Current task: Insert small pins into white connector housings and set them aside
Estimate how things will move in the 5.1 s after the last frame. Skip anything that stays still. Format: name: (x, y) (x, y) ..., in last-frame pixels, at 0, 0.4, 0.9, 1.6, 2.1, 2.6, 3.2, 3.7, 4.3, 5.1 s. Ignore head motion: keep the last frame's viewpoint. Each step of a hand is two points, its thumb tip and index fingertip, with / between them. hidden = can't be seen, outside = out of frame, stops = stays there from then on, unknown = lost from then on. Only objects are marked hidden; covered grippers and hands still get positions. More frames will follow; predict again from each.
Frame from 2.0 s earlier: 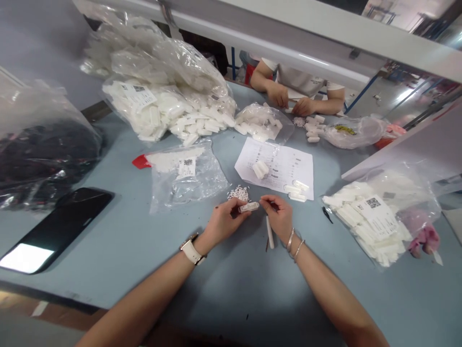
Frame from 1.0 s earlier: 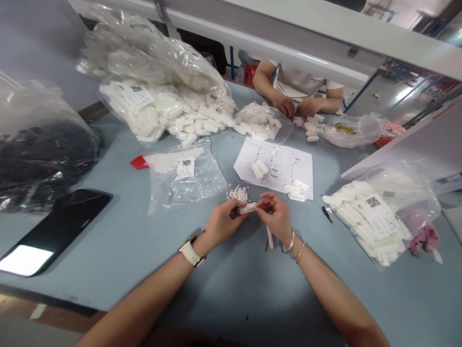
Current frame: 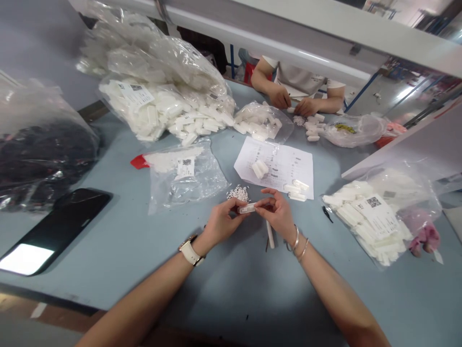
white connector housing: (247, 208) (250, 209) (240, 197) (240, 198) (240, 199) (241, 200) (244, 201) (246, 205) (248, 208) (241, 199)
left hand: (248, 213)/(246, 208) (248, 214)/(246, 210) (238, 202)/(237, 196) (237, 201)/(237, 197) (238, 203)/(237, 197) (240, 204)/(238, 197) (241, 206)/(241, 200) (244, 209)/(244, 203) (246, 210)/(246, 206) (241, 204)/(237, 198)
right hand: (257, 209)/(262, 193) (255, 211)/(260, 190) (259, 202)/(253, 200) (251, 209)/(248, 208) (252, 210)/(249, 212) (259, 205)/(253, 205) (261, 202)/(257, 203) (256, 206)/(258, 203) (255, 209)/(259, 193) (261, 200)/(256, 198)

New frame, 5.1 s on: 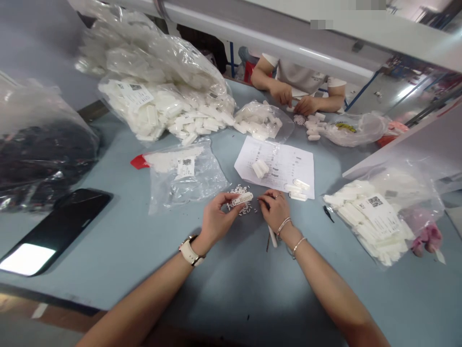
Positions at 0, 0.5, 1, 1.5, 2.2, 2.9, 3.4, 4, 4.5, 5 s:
white connector housing: (242, 199) (241, 199) (241, 198) (242, 199) (245, 206) (246, 208) stops
left hand: (242, 204)/(238, 198) (242, 203)/(237, 197) (241, 203)/(237, 196) (242, 203)/(238, 198) (247, 210)/(246, 205) (248, 213)/(248, 208) (248, 212)/(246, 206) (249, 212)/(246, 207) stops
right hand: (261, 200)/(257, 198) (264, 207)/(260, 206) (256, 211)/(256, 214) (260, 205)/(256, 207) (255, 205)/(250, 205) (256, 208)/(249, 209) (254, 206)/(253, 208) (256, 207)/(253, 210) stops

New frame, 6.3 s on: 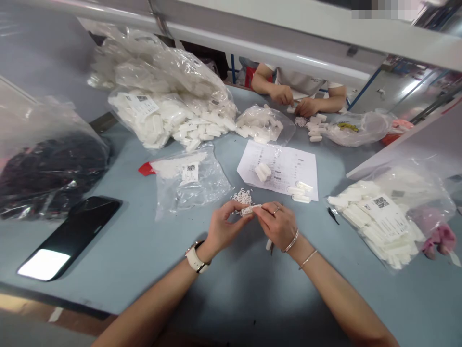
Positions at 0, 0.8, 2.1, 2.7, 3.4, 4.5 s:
white connector housing: (248, 209) (242, 198) (243, 199) (242, 199) (246, 201) (253, 212)
left hand: (251, 214)/(248, 211) (242, 203)/(237, 198) (243, 203)/(239, 200) (243, 203)/(238, 199) (246, 206)/(242, 202) (253, 216)/(251, 210)
right hand: (258, 212)/(252, 211) (256, 211)/(254, 213) (265, 209)/(260, 207) (270, 205)/(267, 206) (267, 206)/(265, 205) (264, 208)/(261, 211)

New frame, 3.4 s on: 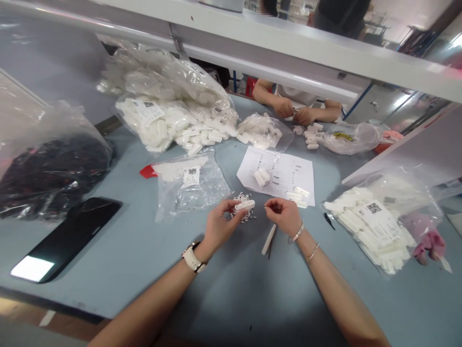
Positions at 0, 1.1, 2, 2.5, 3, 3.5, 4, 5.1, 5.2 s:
white connector housing: (245, 205) (251, 216) (252, 216) (253, 216) (252, 216) (251, 218) (250, 215) (246, 211) (246, 211)
left hand: (245, 210)/(240, 206) (252, 220)/(250, 214) (252, 220)/(250, 215) (252, 220)/(250, 215) (252, 221)/(250, 215) (252, 222)/(251, 217) (252, 220)/(250, 215) (251, 216)/(247, 212) (251, 216)/(247, 212)
right hand: (265, 210)/(263, 209) (262, 212)/(259, 215) (263, 212)/(257, 214) (266, 211)/(260, 208) (264, 213)/(257, 209) (263, 216)/(252, 213) (261, 215)/(252, 211) (257, 216)/(250, 205) (257, 216)/(250, 206)

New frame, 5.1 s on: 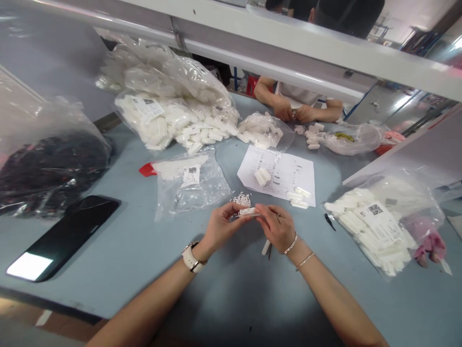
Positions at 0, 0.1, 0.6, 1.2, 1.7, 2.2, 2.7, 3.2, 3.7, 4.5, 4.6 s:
white connector housing: (247, 211) (247, 211) (245, 206) (248, 209) (248, 211) (250, 213) (242, 202) stops
left hand: (252, 216)/(247, 212) (251, 216)/(247, 212) (247, 210)/(242, 206) (248, 213)/(246, 208) (249, 215)/(246, 210) (250, 218)/(247, 212) (243, 207)/(238, 202) stops
right hand: (258, 217)/(250, 205) (258, 216)/(251, 206) (257, 214)/(256, 212) (262, 207)/(259, 209) (260, 209)/(257, 212) (258, 213)/(260, 204) (260, 209)/(254, 208) (255, 214)/(252, 215) (255, 217)/(253, 217) (254, 207)/(252, 208) (255, 208)/(253, 209)

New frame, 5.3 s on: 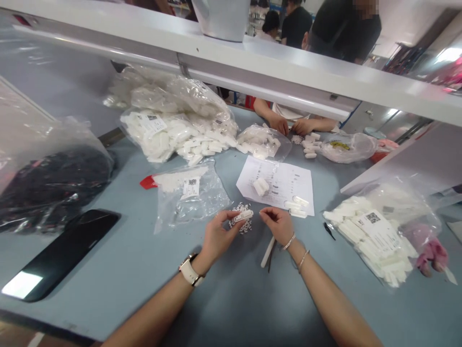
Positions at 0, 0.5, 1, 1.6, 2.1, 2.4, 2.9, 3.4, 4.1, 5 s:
right hand: (262, 214)/(259, 215) (262, 214)/(259, 216) (260, 216)/(258, 219) (257, 218)/(253, 219) (256, 219)/(253, 219) (253, 222)/(253, 215) (260, 213)/(256, 209) (255, 216)/(252, 217) (254, 216)/(252, 219) (253, 218)/(251, 221)

